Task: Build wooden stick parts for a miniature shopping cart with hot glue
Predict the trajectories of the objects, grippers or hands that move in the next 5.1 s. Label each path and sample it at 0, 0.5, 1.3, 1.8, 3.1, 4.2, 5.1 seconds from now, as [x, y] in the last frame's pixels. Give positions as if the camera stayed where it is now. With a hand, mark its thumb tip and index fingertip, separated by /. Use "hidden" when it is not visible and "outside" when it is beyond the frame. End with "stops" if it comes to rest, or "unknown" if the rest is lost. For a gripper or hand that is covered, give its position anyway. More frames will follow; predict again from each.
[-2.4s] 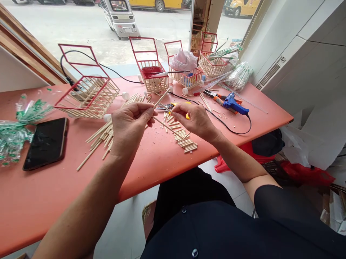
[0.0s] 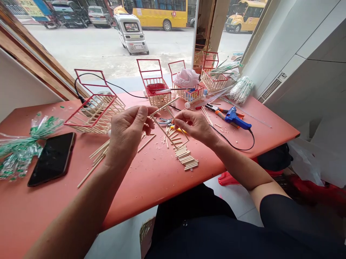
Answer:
rectangular wooden stick frame: [171, 124] [171, 127] [172, 127] [172, 127] [171, 117] [168, 122] [167, 121]
left hand: [155, 105]/[158, 115] [157, 116]/[160, 113] [158, 116]/[160, 112] [157, 117]/[160, 113] [154, 109]/[152, 107] [156, 133]/[151, 139] [151, 132]/[145, 137]
right hand: [169, 120]/[174, 126] [167, 124]/[172, 128] [168, 122]/[172, 127] [169, 121]/[174, 127] [171, 125]/[170, 129] [172, 126]/[172, 130] [187, 97]/[183, 116]

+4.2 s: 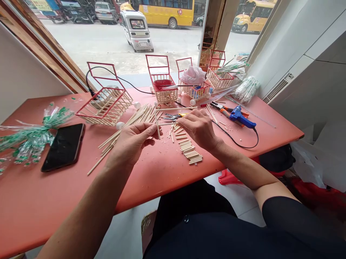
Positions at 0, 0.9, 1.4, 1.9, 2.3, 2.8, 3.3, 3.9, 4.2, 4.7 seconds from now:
left hand: [164, 126]/[158, 132] [160, 125]/[152, 130] [144, 110]/[142, 127] [148, 115]/[136, 122] [153, 115]/[148, 131] [139, 106]/[133, 125] [157, 122]/[154, 123] [162, 127]/[153, 127] [160, 126]/[150, 129] [160, 123]/[157, 128]
right hand: [178, 121]/[177, 126] [196, 93]/[189, 112] [189, 101]/[190, 113] [189, 99]/[193, 111] [187, 99]/[193, 112] [186, 102]/[191, 114] [188, 99]/[193, 112] [187, 104]/[190, 115] [189, 100]/[191, 113] [189, 98]/[191, 111]

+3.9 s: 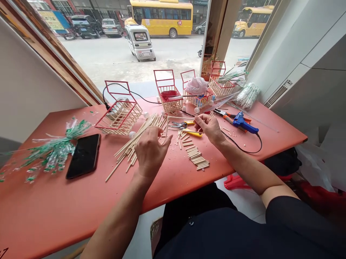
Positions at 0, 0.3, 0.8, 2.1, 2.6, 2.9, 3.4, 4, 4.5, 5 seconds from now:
left hand: [170, 136]/[162, 136] [168, 135]/[160, 138] [169, 133]/[165, 136] [170, 138]/[167, 144] [167, 138]/[166, 145] [166, 136]/[166, 146] [158, 133]/[158, 145] [161, 135]/[163, 136] [167, 132]/[165, 139] [168, 134]/[165, 141]

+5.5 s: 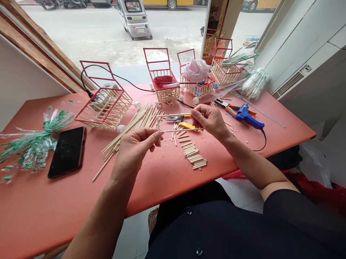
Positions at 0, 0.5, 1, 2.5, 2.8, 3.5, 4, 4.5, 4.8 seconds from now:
rectangular wooden stick frame: [176, 123] [175, 116] [180, 118] [180, 118] [180, 124] [177, 135] [181, 139] stops
left hand: [164, 132]/[162, 136] [160, 129]/[158, 131] [165, 132]/[164, 135] [163, 129]/[165, 134] [165, 132]/[165, 129] [161, 131]/[161, 132] [171, 136]/[167, 138] stops
right hand: [191, 108]/[192, 119] [188, 108]/[183, 116] [180, 122]/[176, 126] [174, 120]/[175, 128] [174, 118]/[177, 128] [185, 123]/[183, 131] [176, 134]/[178, 134] stops

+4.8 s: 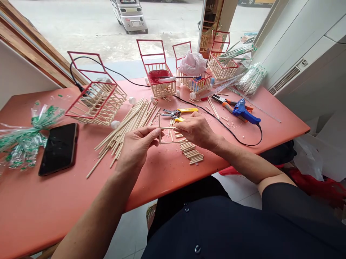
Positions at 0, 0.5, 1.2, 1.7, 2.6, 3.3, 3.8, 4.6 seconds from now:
rectangular wooden stick frame: [177, 135] [179, 136] [179, 137] [179, 137] [178, 137] [167, 127] stops
left hand: [166, 129]/[163, 132] [170, 131]/[167, 132] [170, 131]/[167, 131] [170, 131]/[168, 129] [168, 130]/[166, 133] [152, 124]/[149, 124] stops
right hand: [172, 129]/[177, 132] [173, 127]/[173, 132] [173, 128]/[167, 131] [173, 128]/[165, 130] [169, 129]/[170, 133] [183, 108]/[180, 119] [181, 110]/[179, 122] [178, 112]/[178, 123]

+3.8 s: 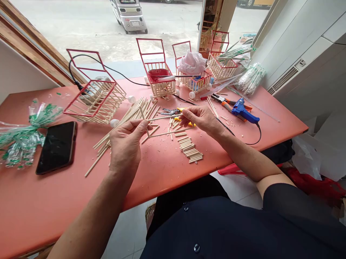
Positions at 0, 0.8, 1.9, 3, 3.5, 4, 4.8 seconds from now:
right hand: [180, 108]/[179, 120] [178, 110]/[177, 121] [177, 112]/[177, 122] [180, 108]/[179, 120] [180, 107]/[179, 120] [183, 97]/[179, 113] [181, 101]/[182, 116]

